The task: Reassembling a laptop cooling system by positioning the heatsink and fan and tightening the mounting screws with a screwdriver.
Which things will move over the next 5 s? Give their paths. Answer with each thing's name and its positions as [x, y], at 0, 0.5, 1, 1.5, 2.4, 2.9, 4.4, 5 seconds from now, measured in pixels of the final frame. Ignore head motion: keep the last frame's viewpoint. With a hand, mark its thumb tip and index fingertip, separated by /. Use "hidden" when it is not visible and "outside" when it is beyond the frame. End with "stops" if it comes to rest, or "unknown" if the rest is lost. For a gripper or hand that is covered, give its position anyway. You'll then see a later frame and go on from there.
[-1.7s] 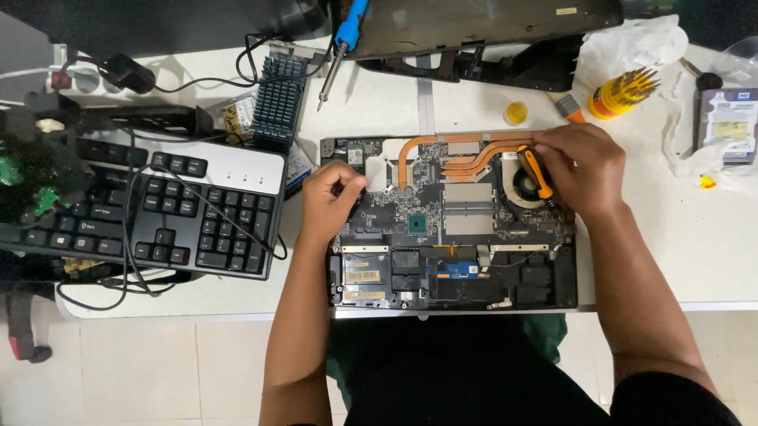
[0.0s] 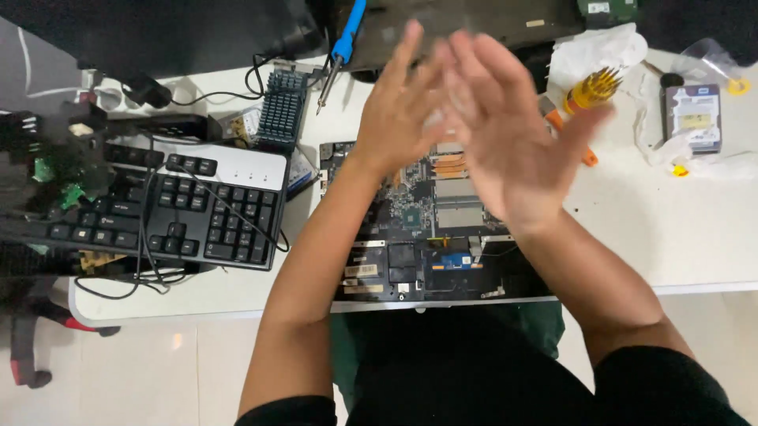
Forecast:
orange and black screwdriver: hidden [514, 166] [519, 154] [553, 99] [563, 120] [554, 120] [539, 126] [538, 123]
opened laptop with copper heat pipes: [441, 222] [441, 222] [441, 222] [437, 213] [415, 216] stops
left hand: [449, 137]/[458, 82] [429, 151]/[428, 119] [471, 179]/[452, 128] [477, 173]/[466, 127] [447, 178]/[441, 136] stops
right hand: [575, 124]/[467, 50] [507, 147]/[517, 141] [517, 162]/[509, 136] [569, 97]/[572, 61] [564, 126]/[594, 87] [551, 127]/[574, 93] [536, 129]/[552, 105] [537, 127]/[549, 101]

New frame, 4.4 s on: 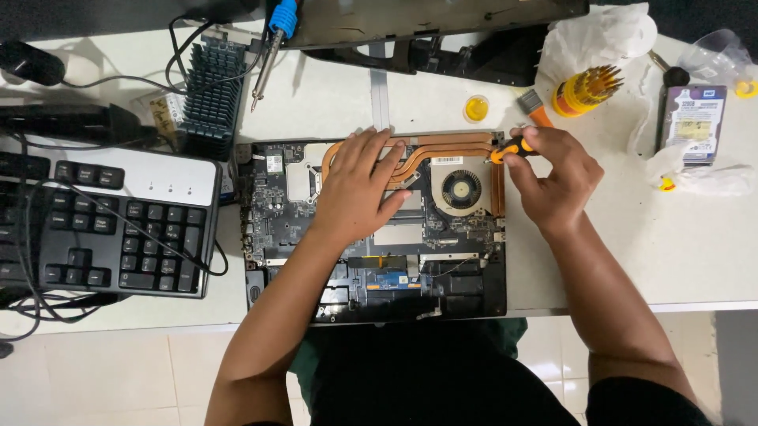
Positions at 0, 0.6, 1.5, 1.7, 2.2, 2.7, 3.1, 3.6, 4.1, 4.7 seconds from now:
orange and black screwdriver: [513, 148] [512, 145] [574, 135] [568, 131] [551, 136] [482, 186] [473, 195] [467, 200] [436, 208] [435, 214]
left hand: [410, 192]/[402, 146] [410, 192]/[403, 147] [480, 179]/[480, 178] [454, 178]/[466, 158] [468, 185]/[460, 150] [434, 191]/[434, 141] [438, 199]/[434, 142] [438, 197]/[436, 137] [430, 193]/[434, 141] [445, 195]/[434, 139]
right hand: [508, 154]/[529, 128] [510, 152]/[525, 124] [608, 136]/[611, 119] [597, 134]/[612, 109] [558, 141]/[586, 112] [493, 196]/[509, 161] [484, 206]/[496, 173] [479, 210]/[483, 183] [446, 212]/[429, 195] [438, 227]/[436, 208]

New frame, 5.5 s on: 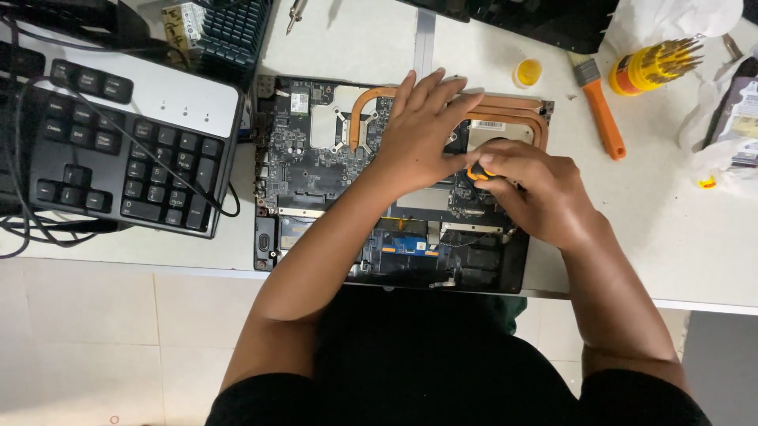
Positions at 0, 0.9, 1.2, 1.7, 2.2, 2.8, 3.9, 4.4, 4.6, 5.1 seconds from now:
orange and black screwdriver: [480, 170] [479, 173] [485, 175] [486, 173] [487, 172] [612, 122] [609, 151] [578, 140] [564, 144] [565, 144]
left hand: [481, 155]/[482, 94] [473, 156]/[481, 92] [475, 158]/[481, 92] [475, 160]/[481, 92] [473, 157]/[481, 93] [496, 145]/[491, 143] [533, 156]/[529, 151] [512, 179]/[530, 152] [505, 182]/[526, 154] [507, 182]/[521, 166]
right hand: [483, 183]/[484, 162] [483, 181]/[472, 164] [481, 183]/[479, 163] [461, 189]/[486, 160] [481, 183]/[480, 156] [636, 135]/[645, 103] [619, 163]/[635, 136] [558, 144]/[597, 101] [545, 151]/[582, 102] [543, 152]/[584, 102]

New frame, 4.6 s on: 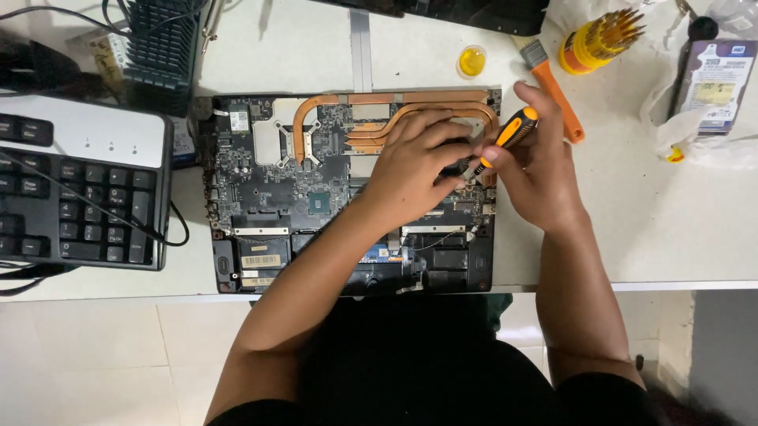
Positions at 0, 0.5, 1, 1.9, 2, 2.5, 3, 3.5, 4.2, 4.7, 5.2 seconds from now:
orange and black screwdriver: [506, 138] [507, 137] [499, 149] [475, 182] [477, 181] [491, 181] [489, 180] [516, 166] [519, 166] [495, 170] [531, 152]
left hand: [460, 180]/[475, 149] [461, 180]/[473, 162] [461, 182]/[466, 161] [461, 182]/[468, 160] [461, 182]/[467, 161] [462, 180]/[468, 164] [462, 181]/[469, 163] [462, 181]/[466, 159] [461, 180]/[466, 160] [460, 180]/[470, 158] [397, 168]/[399, 143]
right hand: [488, 147]/[517, 92] [487, 148]/[518, 92] [474, 167]/[497, 114] [476, 189]/[474, 166] [479, 187]/[476, 167] [488, 192]/[503, 172] [474, 193]/[506, 171] [532, 174]/[538, 142] [531, 179]/[545, 148] [479, 182]/[505, 148] [514, 162]/[577, 126]

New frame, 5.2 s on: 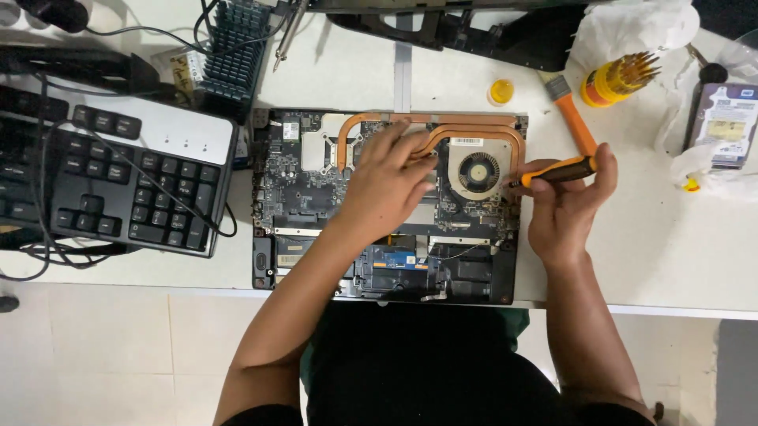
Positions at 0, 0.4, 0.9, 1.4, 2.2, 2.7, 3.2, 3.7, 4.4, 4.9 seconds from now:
orange and black screwdriver: [557, 173] [558, 171] [554, 168] [558, 170] [483, 145] [480, 145] [474, 148] [463, 150] [455, 146] [448, 139]
left hand: [431, 182]/[434, 160] [448, 191]/[445, 154] [443, 196]/[443, 155] [411, 181]/[414, 145] [406, 175]/[414, 146] [406, 175]/[414, 146] [406, 174]/[414, 146] [406, 175]/[412, 146] [408, 180]/[405, 139] [408, 179]/[405, 137]
right hand: [540, 182]/[600, 150] [539, 178]/[608, 145] [537, 175]/[604, 142] [541, 176]/[605, 150] [467, 151]/[504, 126] [461, 152]/[496, 128] [457, 155]/[488, 133] [447, 161]/[472, 134] [430, 147]/[439, 141] [433, 147]/[446, 139]

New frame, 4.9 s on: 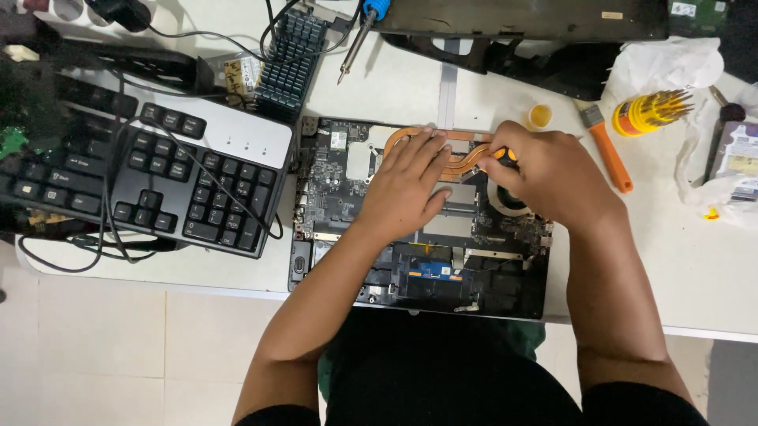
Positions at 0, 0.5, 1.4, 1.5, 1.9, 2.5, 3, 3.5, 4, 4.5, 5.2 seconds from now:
orange and black screwdriver: [501, 155] [499, 163] [494, 175] [494, 174] [496, 172] [498, 157] [488, 163] [502, 155] [498, 163] [509, 155] [498, 159]
left hand: [449, 191]/[450, 150] [450, 190]/[449, 150] [401, 141]/[356, 103] [400, 140]/[355, 102] [398, 138]/[350, 96] [402, 144]/[369, 113] [400, 143]/[369, 114] stops
right hand: [487, 161]/[499, 155] [499, 176]/[501, 153] [480, 180]/[474, 163] [480, 180]/[472, 164] [486, 180]/[471, 158] [491, 163]/[485, 144] [484, 156]/[477, 146] [481, 165]/[502, 136] [491, 172]/[485, 145] [501, 161]/[516, 140] [487, 169]/[493, 140]

